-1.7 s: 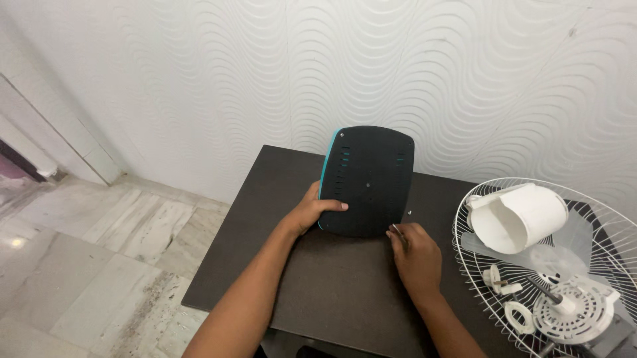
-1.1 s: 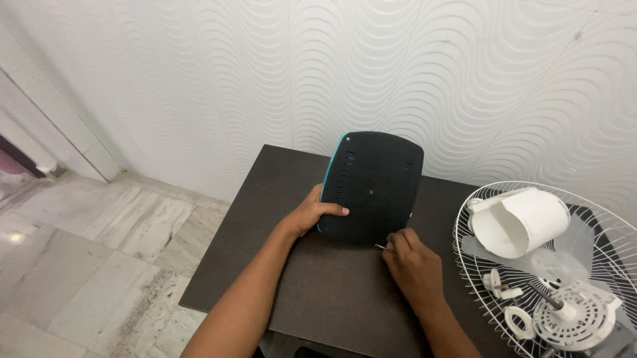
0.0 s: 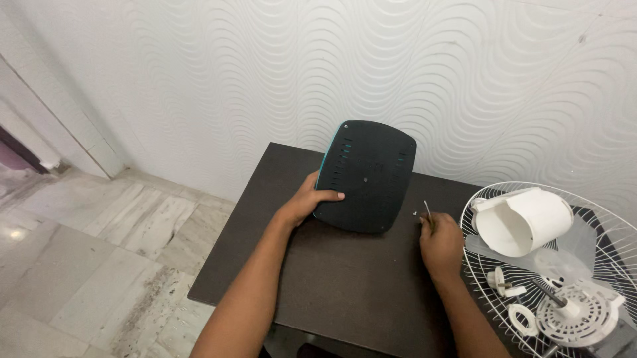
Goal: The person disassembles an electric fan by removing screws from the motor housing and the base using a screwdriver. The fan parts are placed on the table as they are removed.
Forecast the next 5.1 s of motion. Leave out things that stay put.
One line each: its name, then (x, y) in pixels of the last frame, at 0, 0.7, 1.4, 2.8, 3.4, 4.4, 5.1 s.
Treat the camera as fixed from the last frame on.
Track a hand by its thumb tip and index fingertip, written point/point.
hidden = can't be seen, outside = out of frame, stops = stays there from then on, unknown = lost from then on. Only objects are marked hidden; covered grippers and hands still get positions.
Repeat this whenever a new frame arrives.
teal and black fan base: (365, 177) (363, 177) (349, 182) (337, 173) (359, 172) (363, 169) (367, 173)
yellow-handled screwdriver: (430, 218) (427, 213) (415, 226) (400, 234) (409, 227) (403, 226) (396, 223)
small silver screw: (345, 125) (342, 126) (393, 144) (370, 219) (382, 218) (386, 206) (386, 211)
left hand: (341, 198)/(338, 173) (340, 198)/(337, 175) (312, 166)/(310, 151) (313, 166)/(305, 134) (344, 203)/(336, 175) (353, 197)/(343, 175) (354, 200)/(345, 179)
right hand: (424, 219)/(425, 219) (420, 219)/(429, 208) (409, 223)/(412, 217) (383, 239)/(387, 205) (403, 228)/(403, 211) (398, 225)/(399, 217) (397, 227)/(396, 221)

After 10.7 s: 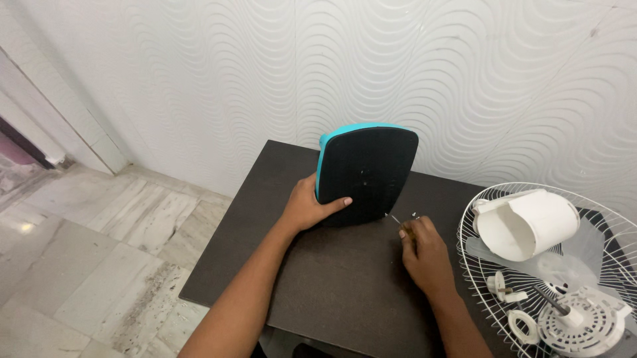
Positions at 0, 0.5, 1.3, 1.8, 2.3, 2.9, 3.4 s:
teal and black fan base: (365, 175) (377, 185) (375, 183) (376, 183) (374, 183) (378, 198) (367, 201)
yellow-handled screwdriver: (403, 228) (401, 234) (440, 231) (428, 225) (428, 223) (442, 228) (423, 206)
small silver screw: (386, 214) (390, 229) (424, 223) (414, 224) (414, 224) hidden hidden
left hand: (351, 202)/(340, 179) (357, 213)/(351, 189) (355, 211)/(347, 188) (354, 211)/(346, 187) (354, 212)/(346, 189) (353, 223)/(345, 200) (339, 186)/(349, 177)
right hand: (401, 231)/(402, 229) (392, 232)/(403, 237) (424, 221)/(424, 213) (415, 224)/(419, 221) (410, 230)/(421, 223) (404, 209)/(434, 179) (383, 195)/(409, 162)

